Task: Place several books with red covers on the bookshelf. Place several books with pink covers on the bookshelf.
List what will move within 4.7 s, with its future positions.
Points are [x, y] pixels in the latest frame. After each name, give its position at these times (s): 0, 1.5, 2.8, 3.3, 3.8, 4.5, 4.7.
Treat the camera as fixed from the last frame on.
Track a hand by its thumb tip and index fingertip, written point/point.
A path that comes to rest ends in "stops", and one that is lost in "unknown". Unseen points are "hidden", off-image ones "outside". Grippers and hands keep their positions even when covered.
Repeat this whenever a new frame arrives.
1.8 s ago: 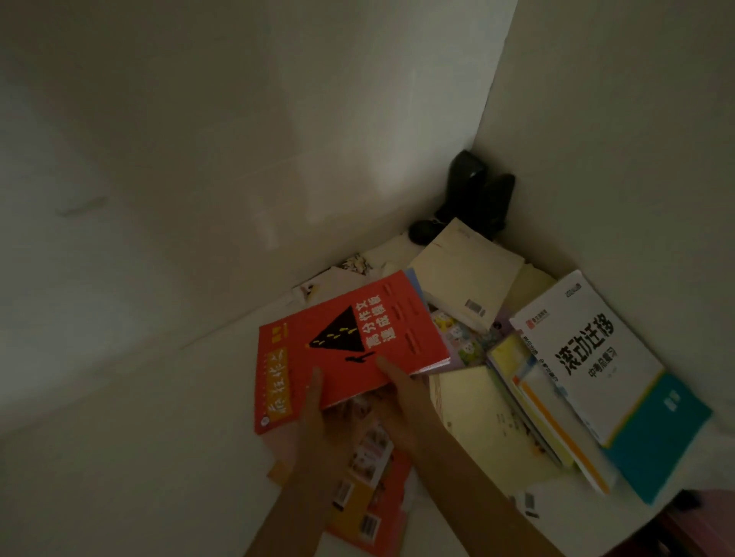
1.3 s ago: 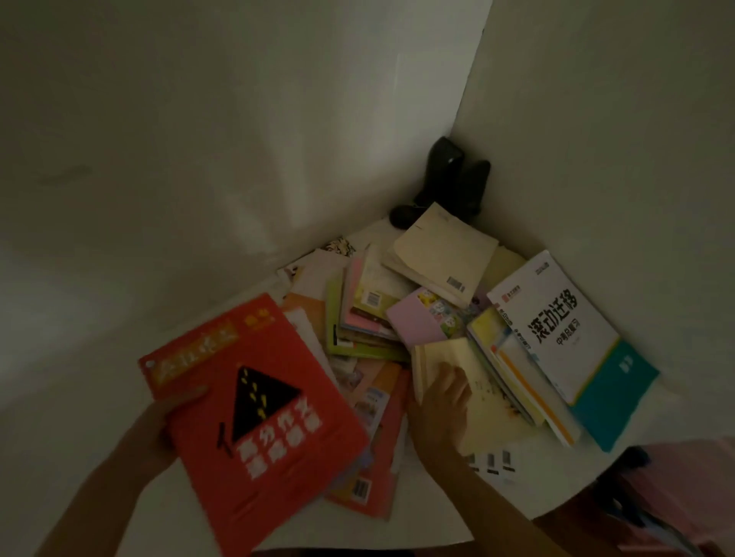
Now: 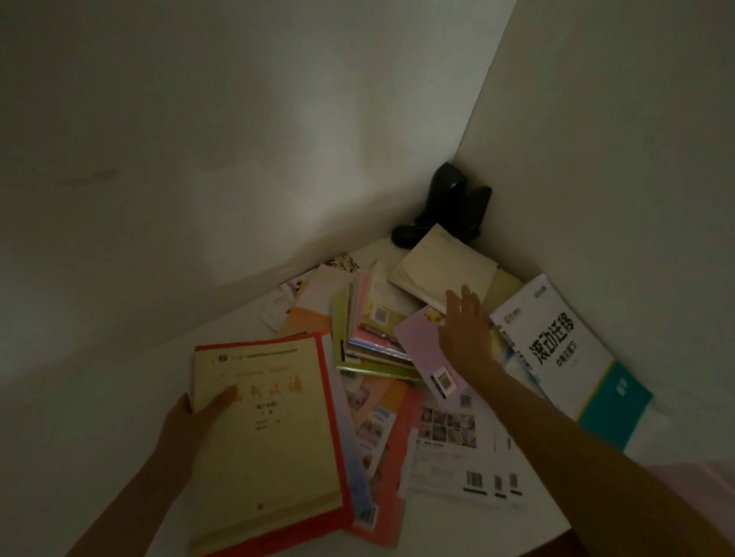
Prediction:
red-covered book bundle: [281, 448] [274, 472] hidden hidden hidden hidden hidden
pale yellow textbook: [266, 436] outside hidden hidden hidden hidden hidden
cream textbook with red stripe: [448, 269] [272, 438] hidden hidden hidden hidden hidden
left hand: [240, 389]/[233, 392] [229, 432]/[219, 413] unknown
right hand: [441, 319]/[454, 285] [294, 417]/[322, 390] unknown

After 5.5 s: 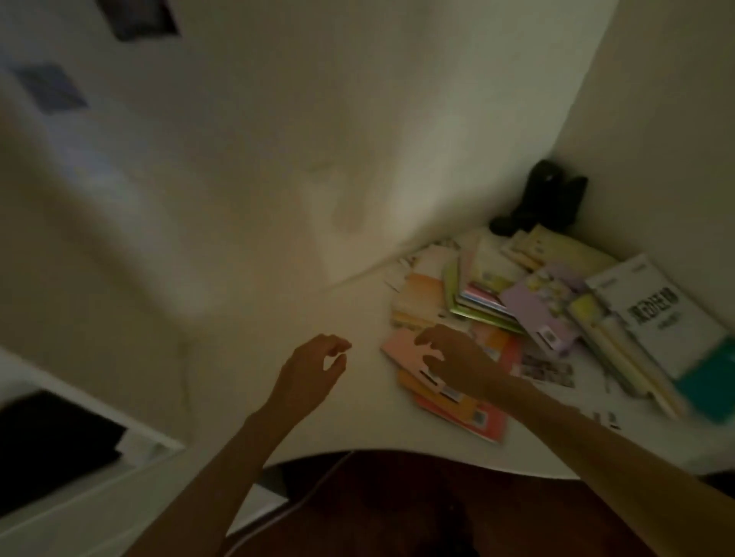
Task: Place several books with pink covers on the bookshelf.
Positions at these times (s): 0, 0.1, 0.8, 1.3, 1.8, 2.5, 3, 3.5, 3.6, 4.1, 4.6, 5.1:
book bundle with green illustrated cover: [477, 281] [477, 281] [483, 278] [471, 306] [465, 345] [457, 296] [462, 317] [477, 340] [478, 335] [489, 347] [509, 343] [531, 368]
lilac-pink picture book: [546, 308] [546, 308] [542, 292] [533, 280] [482, 314] [465, 299] hidden hidden hidden hidden hidden hidden
left hand: [341, 357]/[349, 349] [374, 360]/[381, 353] [483, 258]/[453, 288] [478, 293]/[441, 314] [457, 293]/[417, 312] [455, 303]/[418, 292] [469, 350]/[488, 328] [468, 309]/[461, 326] [481, 314]/[468, 318] [486, 353]/[454, 310] [502, 336]/[462, 295] [512, 379]/[469, 344]
right hand: [423, 355]/[414, 339] [464, 359]/[455, 346] [519, 325]/[533, 298] [506, 278]/[516, 281] [515, 302]/[525, 319] [520, 257]/[501, 279] [517, 284]/[479, 318] [509, 320]/[507, 319] [512, 320]/[509, 311] [517, 342]/[520, 311] [528, 359]/[545, 320] [544, 368]/[571, 322]

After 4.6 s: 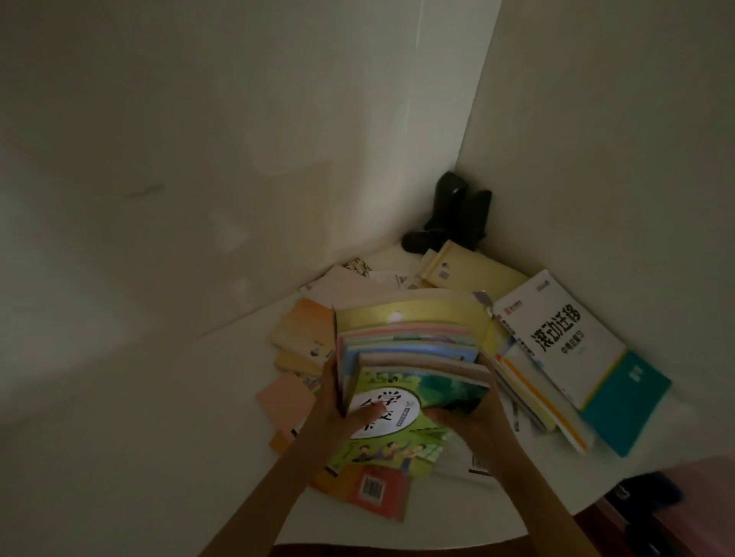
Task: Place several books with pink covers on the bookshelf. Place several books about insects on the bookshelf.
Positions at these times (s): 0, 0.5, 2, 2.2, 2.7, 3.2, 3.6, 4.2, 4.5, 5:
book bundle with green illustrated cover: [402, 402] [422, 447] hidden hidden hidden hidden hidden hidden hidden hidden
white and teal workbook: [578, 356] [578, 356] [578, 356] [578, 356] [578, 356] [578, 356] [578, 356] [578, 356] [574, 354] [545, 365]
left hand: [386, 401]/[350, 344] [398, 456]/[354, 409] unknown
right hand: [426, 417]/[445, 364] [434, 439]/[461, 379] unknown

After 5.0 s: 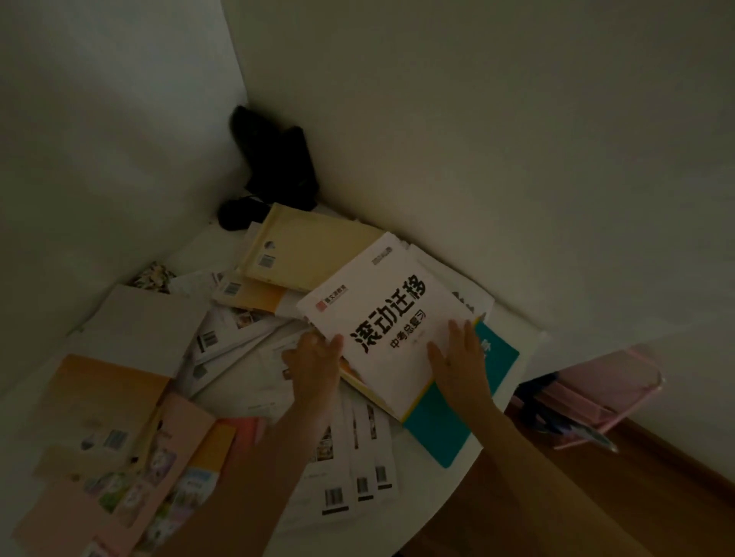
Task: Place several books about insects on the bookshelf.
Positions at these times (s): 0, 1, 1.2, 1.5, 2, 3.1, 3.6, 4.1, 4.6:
white and teal workbook: [404, 339] [230, 410] [222, 431] [209, 434] [222, 427] [183, 433] [210, 426] [253, 284] [276, 276]
white illustrated magazines: [448, 285] [429, 316] [319, 381] [222, 455] [250, 448] [199, 467] [225, 452] [264, 320] [292, 316]
insect encyclopedia book bundle: [350, 349] [350, 349] [350, 349] [350, 349] [390, 325] [211, 429] [228, 426] [271, 354] [298, 347]
left hand: [339, 335]/[327, 347] [155, 358]/[143, 339] [135, 384]/[142, 368] [112, 377]/[161, 373] [177, 405]/[146, 381] [146, 401]/[88, 392] [168, 418]/[145, 400] [217, 374]/[183, 318] [251, 376]/[210, 340]
right hand: [430, 342]/[449, 319] [440, 306]/[449, 285] [297, 346]/[300, 333] [135, 453]/[157, 451] [395, 362]/[411, 368] [213, 402]/[235, 406] [242, 408]/[261, 359] [318, 354]/[325, 302] [327, 355]/[340, 305]

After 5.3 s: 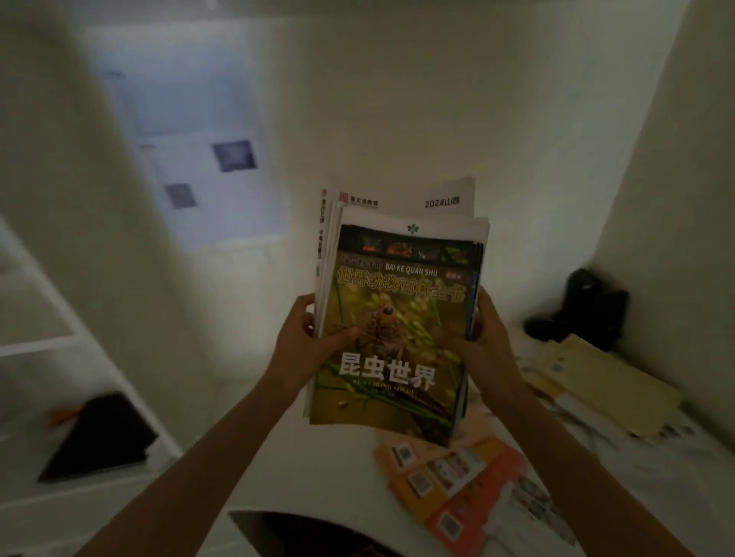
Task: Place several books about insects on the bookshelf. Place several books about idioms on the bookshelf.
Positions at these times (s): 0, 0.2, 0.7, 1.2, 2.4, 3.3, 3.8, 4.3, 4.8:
white and teal workbook: [390, 281] [269, 247] outside outside outside hidden hidden hidden hidden
white illustrated magazines: [400, 310] [281, 281] outside outside outside hidden hidden hidden hidden
insect encyclopedia book bundle: [396, 333] [269, 305] outside outside outside hidden hidden hidden hidden
orange sunflower book bundle: [441, 365] [441, 365] [441, 365] [441, 365] [441, 365] [441, 365] [452, 368] [427, 345] [387, 391]
orange idiom book and pink book bundle: [431, 459] [431, 459] [431, 459] [431, 459] [431, 459] [431, 459] [431, 459] [431, 459] [456, 448]
left hand: [361, 332]/[330, 298] [226, 313]/[195, 272] outside outside outside [410, 433]/[412, 424] [467, 398]/[444, 375] [416, 340]/[416, 343] [361, 377]/[368, 383]
right hand: [432, 330]/[451, 283] [320, 301]/[347, 241] outside outside outside [493, 468]/[488, 455] [515, 440]/[506, 432] [509, 436]/[506, 425] [477, 457]/[500, 473]

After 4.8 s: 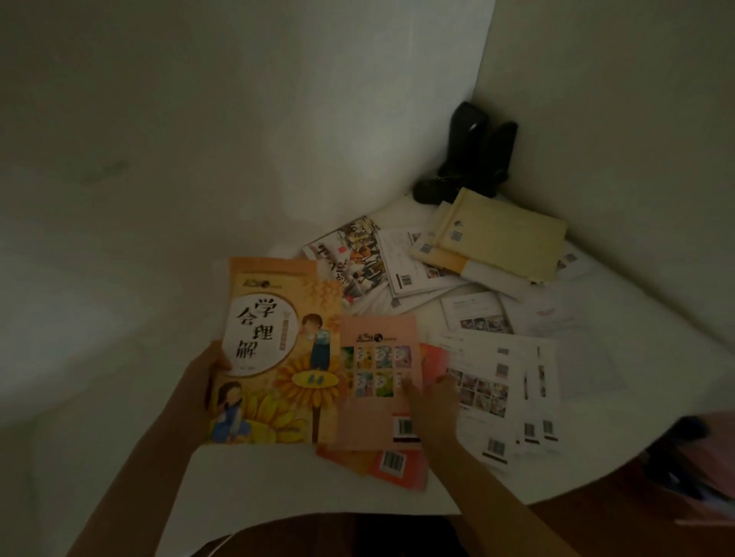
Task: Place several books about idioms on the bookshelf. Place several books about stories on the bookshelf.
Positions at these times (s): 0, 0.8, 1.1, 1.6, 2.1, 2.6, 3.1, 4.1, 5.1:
orange sunflower book bundle: [276, 353] [225, 409] [188, 436] [209, 446] [206, 448] [197, 395] outside hidden hidden
orange idiom book and pink book bundle: [379, 382] [324, 369] [245, 405] [253, 412] [243, 416] [253, 410] [140, 420] hidden hidden
left hand: [231, 354]/[246, 352] [200, 402]/[204, 402] [142, 419]/[198, 425] [170, 423]/[160, 419] [200, 459]/[179, 429] [205, 445]/[160, 409] outside unknown
right hand: [402, 379]/[427, 379] [325, 336]/[327, 350] [175, 389]/[190, 386] [279, 387]/[304, 385] [255, 413]/[279, 411] [255, 434]/[255, 395] [138, 518]/[142, 410] unknown

